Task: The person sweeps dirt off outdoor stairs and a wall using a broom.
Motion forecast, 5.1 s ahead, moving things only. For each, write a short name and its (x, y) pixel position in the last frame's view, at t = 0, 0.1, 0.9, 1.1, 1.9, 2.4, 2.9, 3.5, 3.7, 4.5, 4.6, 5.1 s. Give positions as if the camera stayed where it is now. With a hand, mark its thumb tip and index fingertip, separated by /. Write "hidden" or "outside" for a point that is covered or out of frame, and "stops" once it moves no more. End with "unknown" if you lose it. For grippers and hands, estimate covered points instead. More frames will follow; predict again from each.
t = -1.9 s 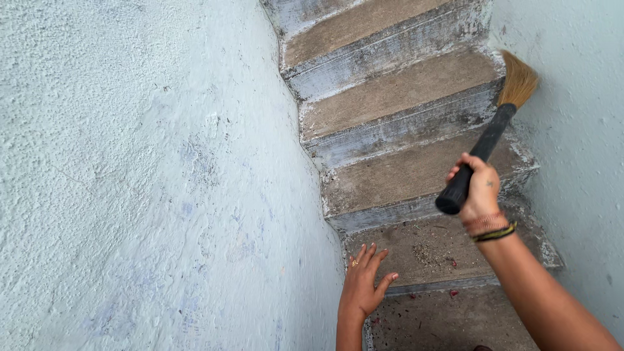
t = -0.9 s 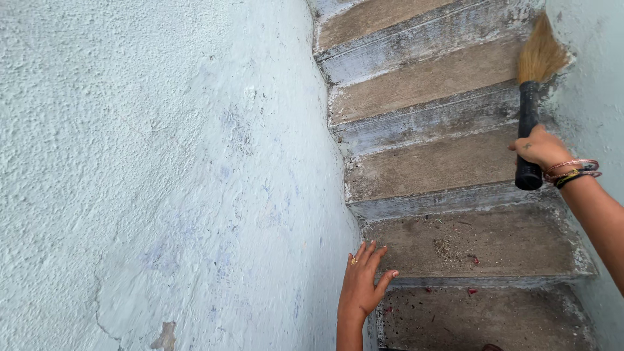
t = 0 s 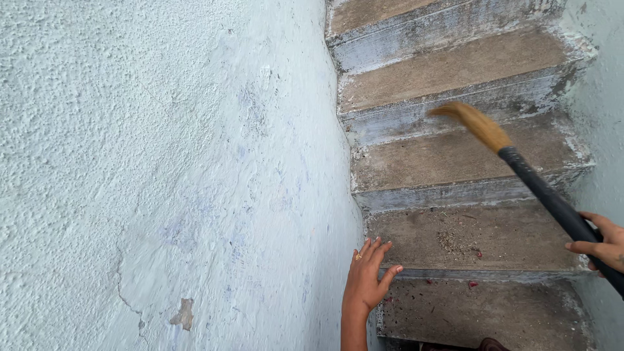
grass broom with black handle: (527, 175) (579, 185) (523, 221) (590, 216) (547, 203) (400, 230) (389, 319) (383, 311) (437, 289) (388, 320) (416, 315) (446, 313)
left hand: (403, 267)/(389, 245) (406, 268)/(392, 245) (412, 281)/(393, 238) (405, 278)/(385, 236) (399, 298)/(371, 257) (392, 338)/(365, 292) outside/(374, 314) outside/(373, 331) outside/(376, 333) outside/(380, 331) stops
right hand: (558, 243)/(573, 216) (570, 244)/(601, 225) (557, 301)/(568, 264) (565, 274)/(593, 257) (588, 309)/(608, 277) (439, 297)/(442, 269) outside/(426, 344) outside/(418, 350) (440, 338)/(445, 334) outside outside outside

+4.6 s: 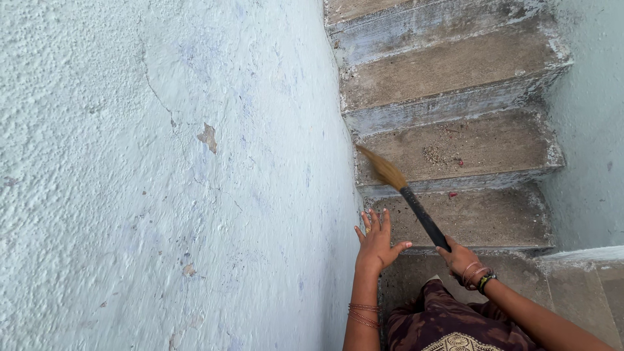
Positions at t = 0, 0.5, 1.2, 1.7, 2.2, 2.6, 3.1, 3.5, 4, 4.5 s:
grass broom with black handle: (414, 205) (441, 199) (428, 228) (517, 192) (579, 184) (580, 203) (584, 184) (573, 182) (550, 209) (525, 235)
left hand: (414, 246)/(384, 211) (414, 246)/(386, 210) (434, 231)/(413, 193) (428, 199)/(407, 171) (469, 214)/(440, 186) (496, 226)/(459, 202) (505, 228)/(466, 205) (502, 226)/(461, 203) (480, 229)/(440, 207) (478, 231)/(440, 206)
right hand: (436, 252)/(445, 238) (442, 253)/(456, 239) (473, 297)/(479, 270) (553, 278)/(566, 255) (596, 264)/(611, 246) (617, 286)/outside (596, 253)/(610, 243) (611, 256)/(617, 232) (623, 283)/(621, 255) (594, 314)/(592, 282)

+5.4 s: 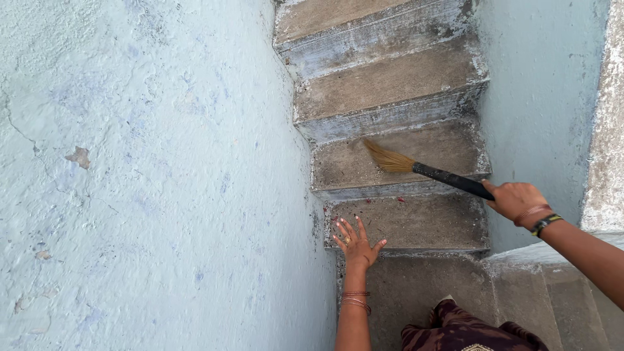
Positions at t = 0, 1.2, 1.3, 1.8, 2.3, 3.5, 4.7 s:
grass broom with black handle: (429, 172) (426, 208) (458, 204) (435, 217) (474, 192) (383, 146) (377, 200)
left hand: (386, 241)/(356, 218) (381, 241)/(352, 218) (382, 242)/(354, 219) (386, 241)/(358, 217) (391, 239)/(362, 215) (369, 253)/(334, 240) (376, 265)/(339, 263)
right hand: (490, 203)/(486, 183) (487, 272)/(487, 248) (506, 280)/(512, 256) (499, 282)/(498, 258) (499, 270)/(515, 249) (442, 170)/(436, 153) (428, 238)/(432, 221)

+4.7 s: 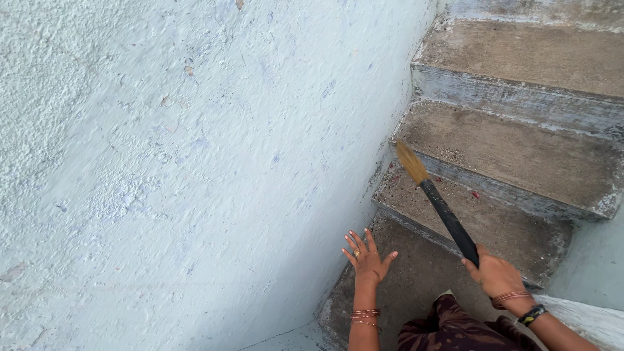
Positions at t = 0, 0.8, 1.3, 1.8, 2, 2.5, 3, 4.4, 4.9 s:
grass broom with black handle: (436, 200) (467, 208) (454, 209) (457, 213) (508, 236) (438, 190) (414, 162) (386, 169) (414, 179)
left hand: (398, 253)/(364, 230) (419, 272)/(385, 244) (426, 273)/(390, 244) (428, 275)/(391, 247) (429, 277)/(390, 248) (404, 259)/(369, 228) (361, 237)/(344, 197) (341, 237)/(343, 198) (335, 233)/(339, 199)
right hand: (463, 261)/(476, 250) (474, 254)/(481, 256) (469, 257)/(477, 249) (465, 267)/(477, 251) (496, 283)/(502, 287) (430, 226)/(432, 232) (387, 211)/(409, 210) (383, 212)/(400, 210) (382, 209)/(395, 212)

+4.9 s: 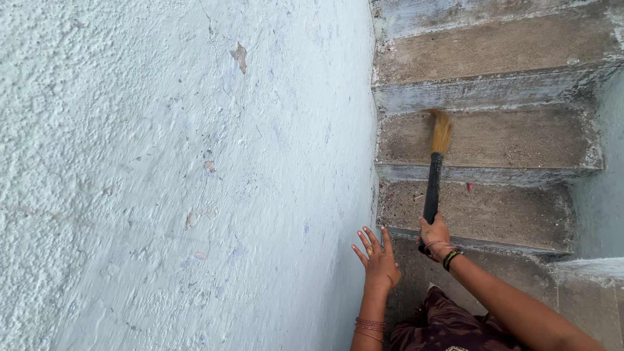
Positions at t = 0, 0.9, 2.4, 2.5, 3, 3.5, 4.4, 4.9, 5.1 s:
grass broom with black handle: (435, 175) (424, 198) (518, 192) (486, 201) (516, 224) (498, 211) (513, 178) (504, 204) (546, 209)
left hand: (395, 267)/(381, 229) (396, 259)/(385, 223) (425, 254)/(409, 218) (426, 249)/(412, 212) (435, 248)/(416, 210) (448, 251)/(430, 214) (461, 254)/(441, 220) (468, 252)/(448, 217) (473, 252)/(451, 216)
right hand: (420, 219)/(430, 216) (451, 251)/(459, 241) (513, 231)/(512, 231) (484, 252)/(491, 244) (511, 277)/(519, 273) (504, 262)/(510, 257) (536, 215)/(534, 213) (529, 253)/(530, 248) (552, 252)/(542, 256)

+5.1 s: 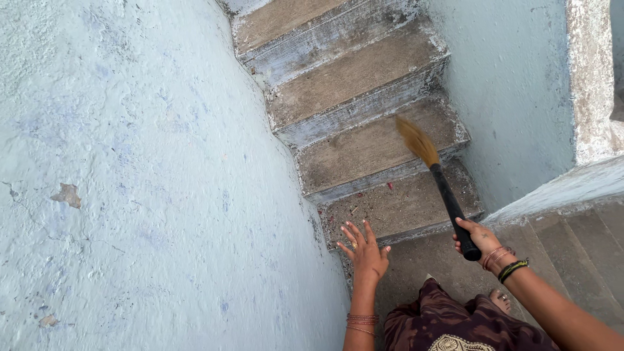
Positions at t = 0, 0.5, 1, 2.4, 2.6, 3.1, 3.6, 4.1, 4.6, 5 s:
grass broom with black handle: (441, 181) (402, 194) (416, 192) (481, 173) (471, 184) (449, 157) (492, 151) (371, 201) (449, 155) (319, 203)
left hand: (391, 248)/(363, 222) (400, 242)/(373, 216) (404, 242)/(375, 216) (420, 241)/(390, 213) (420, 240)/(391, 213) (420, 244)/(391, 214) (404, 256)/(373, 229) (374, 266)/(344, 241) (359, 273)/(328, 251) (349, 277)/(318, 256)
right hand: (457, 219)/(456, 224) (430, 233)/(434, 227) (449, 247)/(447, 245) (522, 246)/(531, 225) (512, 249)/(522, 228) (490, 214)/(491, 193) (540, 216)/(541, 189) (442, 219)/(421, 204) (460, 204)/(476, 193) (373, 225)/(363, 211)

